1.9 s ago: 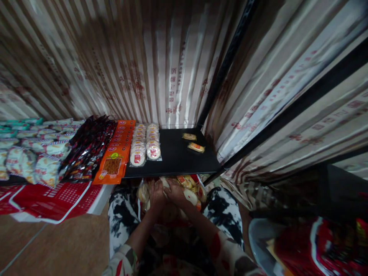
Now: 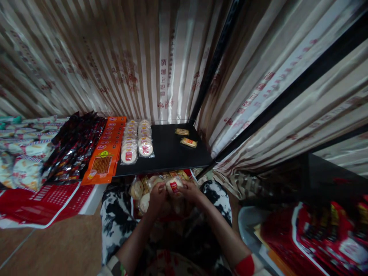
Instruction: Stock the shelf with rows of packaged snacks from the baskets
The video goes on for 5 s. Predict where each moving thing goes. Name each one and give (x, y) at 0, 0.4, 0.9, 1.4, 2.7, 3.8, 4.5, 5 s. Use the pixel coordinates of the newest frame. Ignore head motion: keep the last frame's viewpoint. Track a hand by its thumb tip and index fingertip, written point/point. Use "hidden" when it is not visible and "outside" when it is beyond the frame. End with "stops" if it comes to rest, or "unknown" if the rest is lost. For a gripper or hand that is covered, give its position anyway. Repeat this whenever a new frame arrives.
round rice cracker packet with red label: (174, 186) (168, 176) (159, 177) (155, 176) (146, 153) stops
round rice cracker packet with red label: hidden hidden hidden hidden hidden hidden (163, 178) (160, 186)
left hand: (165, 190)/(167, 185) (164, 185)/(163, 182) (154, 181)/(154, 178) (147, 173)/(150, 164) (144, 167)/(148, 157) (159, 190)/(161, 181) (161, 187)/(159, 180) (157, 186)/(154, 176)

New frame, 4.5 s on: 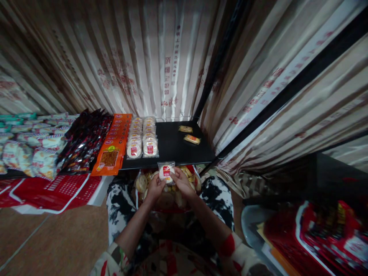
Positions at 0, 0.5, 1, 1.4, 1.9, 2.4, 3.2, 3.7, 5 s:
round rice cracker packet with red label: (166, 172) (164, 178) (154, 168) (140, 158) (137, 154) (136, 151) stops
left hand: (165, 180)/(163, 174) (161, 179)/(158, 170) (148, 171)/(145, 167) (143, 163)/(135, 156) (138, 159)/(132, 153) (139, 156)/(133, 150) (139, 153)/(133, 147) (141, 157)/(138, 149) (144, 154)/(144, 145)
right hand: (170, 173)/(169, 170) (164, 175)/(162, 166) (158, 166)/(161, 161) (142, 155)/(143, 152) (148, 152)/(146, 144) (150, 152)/(151, 144) (152, 152)/(151, 143) (153, 154)/(152, 144) (153, 153)/(154, 141)

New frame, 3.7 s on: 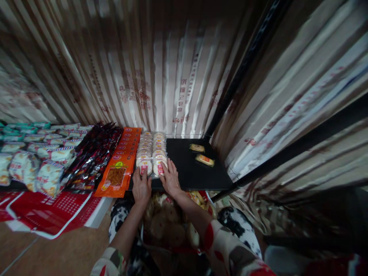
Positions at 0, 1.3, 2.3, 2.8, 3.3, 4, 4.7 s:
left hand: (149, 177)/(147, 169) (152, 173)/(153, 164) (148, 177)/(149, 170) (150, 170)/(150, 167) (149, 167)/(150, 165) (150, 166)/(150, 163) (162, 173)/(164, 166)
right hand: (162, 175)/(161, 163) (162, 173)/(163, 160) (165, 175)/(159, 165) (151, 150)/(149, 144) (142, 144)/(142, 141) (146, 135)/(148, 131) (156, 140)/(156, 137)

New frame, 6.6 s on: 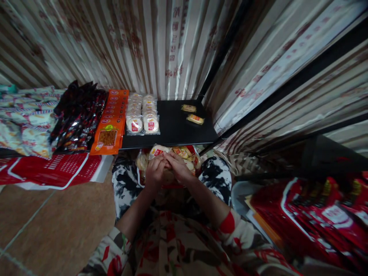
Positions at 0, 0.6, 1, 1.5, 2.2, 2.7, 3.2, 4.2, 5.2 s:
round rice cracker packet with red label: (159, 153) (153, 148) (144, 142) (135, 130) stops
round rice cracker packet with red label: hidden hidden hidden hidden hidden (154, 165) (154, 160) (154, 134) (152, 129)
left hand: (165, 165)/(169, 162) (150, 161)/(146, 153) (139, 149)/(135, 141) (137, 137)/(132, 129) (142, 150)/(143, 145) (153, 176)/(155, 168) (149, 161)/(154, 159) (149, 142)/(150, 135) (152, 148)/(156, 141)

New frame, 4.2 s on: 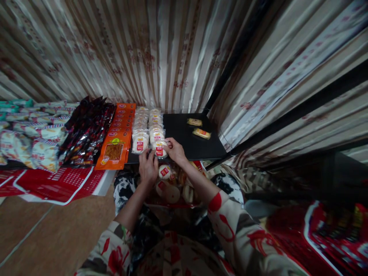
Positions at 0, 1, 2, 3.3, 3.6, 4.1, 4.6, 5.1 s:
round rice cracker packet with red label: (160, 150) (158, 144) stops
round rice cracker packet with red label: (164, 172) (164, 172) (167, 175) (151, 167) (145, 158) (140, 148) (142, 146) (141, 144)
left hand: (155, 159)/(156, 151) (158, 164)/(161, 157) (163, 186)/(163, 188) (148, 169)/(145, 164) (143, 161)/(138, 156) (143, 153)/(138, 146) (143, 152)/(140, 144) (145, 162)/(146, 150)
right hand: (164, 147)/(165, 143) (169, 152)/(168, 147) (171, 186)/(169, 178) (156, 166)/(157, 155) (154, 158)/(154, 150) (151, 147)/(149, 139) (157, 149)/(156, 141) (155, 163)/(156, 152)

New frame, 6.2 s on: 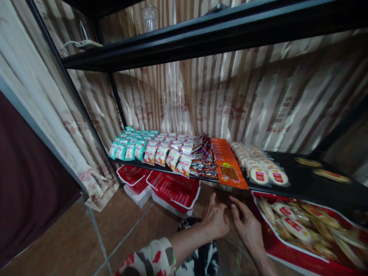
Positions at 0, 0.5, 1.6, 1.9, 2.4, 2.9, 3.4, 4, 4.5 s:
left hand: (226, 218)/(227, 208) (152, 186)/(156, 180) (121, 152)/(124, 146) (122, 151)/(126, 146) (129, 155)/(131, 149) (133, 153)/(136, 148) (140, 153)/(144, 148) (154, 157)/(156, 150) (155, 156)/(157, 149)
right hand: (232, 205)/(228, 199) (160, 178)/(161, 174) (125, 141)/(127, 140) (124, 137)/(126, 141) (138, 135)/(141, 135) (147, 134)/(149, 134) (152, 133)/(152, 134) (164, 136)/(163, 136) (160, 137)/(160, 138)

